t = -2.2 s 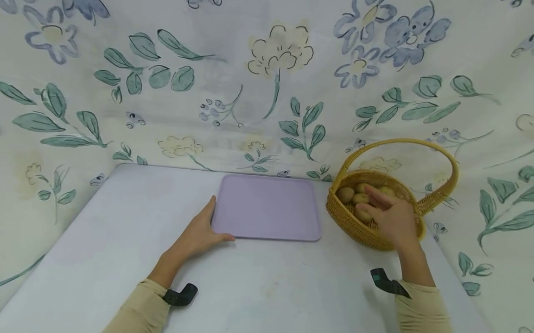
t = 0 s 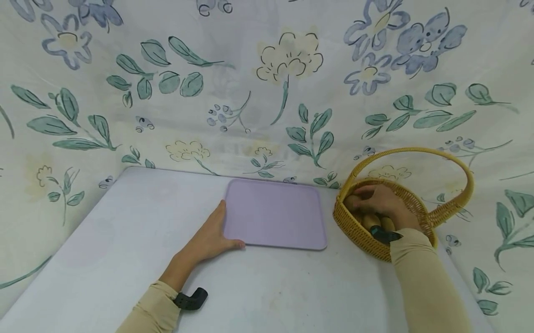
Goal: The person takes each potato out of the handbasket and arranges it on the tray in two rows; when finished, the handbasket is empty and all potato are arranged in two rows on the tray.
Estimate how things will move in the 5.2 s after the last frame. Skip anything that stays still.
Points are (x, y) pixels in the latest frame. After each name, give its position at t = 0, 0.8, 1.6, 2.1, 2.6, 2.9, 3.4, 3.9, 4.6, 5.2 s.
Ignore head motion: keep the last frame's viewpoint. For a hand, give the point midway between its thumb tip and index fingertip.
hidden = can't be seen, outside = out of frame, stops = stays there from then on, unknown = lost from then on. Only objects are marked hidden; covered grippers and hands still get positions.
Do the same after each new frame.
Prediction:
yellow-brown potato: (352, 203) (353, 202) (356, 199) (362, 201) (356, 207) (338, 208) (309, 205) (286, 202) (263, 196) (252, 194)
right hand: (347, 199) (345, 202) (351, 197) (356, 197) (351, 203) (334, 204) (306, 202) (282, 201) (259, 194) (247, 192)

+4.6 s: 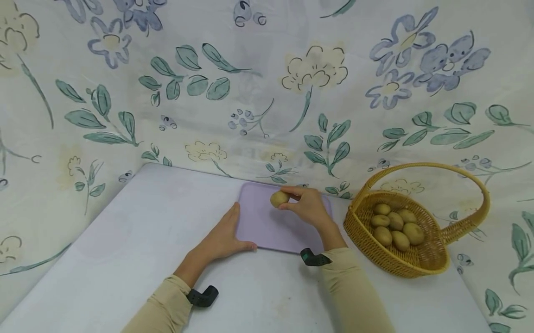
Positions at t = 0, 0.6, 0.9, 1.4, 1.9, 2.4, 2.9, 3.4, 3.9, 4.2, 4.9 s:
yellow-brown potato: (279, 200) (267, 197) (260, 198) (256, 194) (252, 192) (252, 189) stops
right hand: (274, 198) (262, 195) (255, 195) (250, 193) (245, 190) (244, 187) (242, 185) (242, 184) (248, 181) (256, 180) (303, 187)

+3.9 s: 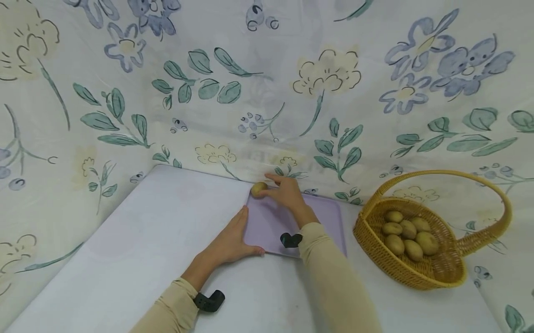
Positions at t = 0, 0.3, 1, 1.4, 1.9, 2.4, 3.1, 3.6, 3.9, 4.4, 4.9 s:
right hand: (256, 184) (265, 184) (313, 192) (352, 202) (392, 214) (398, 215) (390, 221) (386, 222) (382, 223) (378, 224) (375, 226)

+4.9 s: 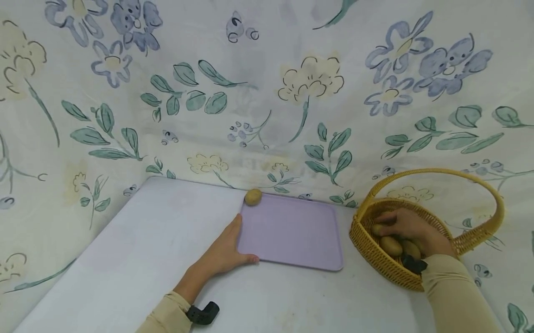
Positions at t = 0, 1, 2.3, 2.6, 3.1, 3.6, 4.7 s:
yellow-brown potato: (380, 229) (383, 223) (378, 222) (371, 224) (350, 221) (328, 217) (291, 209)
right hand: (370, 229) (374, 219) (373, 218) (365, 220) (343, 219) (321, 215) (285, 207)

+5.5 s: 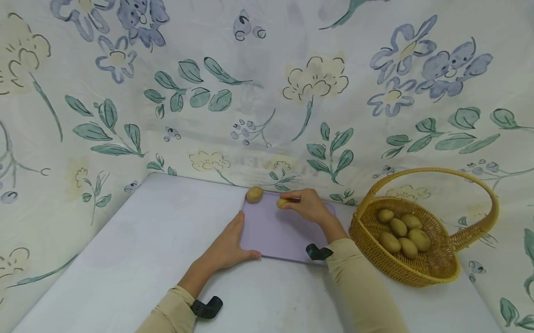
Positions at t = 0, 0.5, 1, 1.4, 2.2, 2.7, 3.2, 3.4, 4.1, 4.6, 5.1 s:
yellow-brown potato: (284, 203) (276, 202) (270, 201) stops
right hand: (276, 202) (267, 201) (262, 201) (261, 200) (258, 198) (259, 197) (263, 199) stops

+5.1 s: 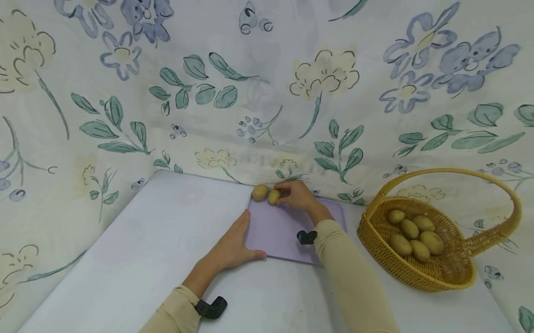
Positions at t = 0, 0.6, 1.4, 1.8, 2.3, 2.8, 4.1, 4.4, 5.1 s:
yellow-brown potato: (400, 245) (400, 245) (400, 245) (400, 245) (400, 245) (400, 245) (401, 246) (402, 243) (407, 229)
right hand: (270, 195) (284, 189) (340, 213) (383, 222) (396, 226) (395, 233) (388, 243) (390, 239) (402, 223)

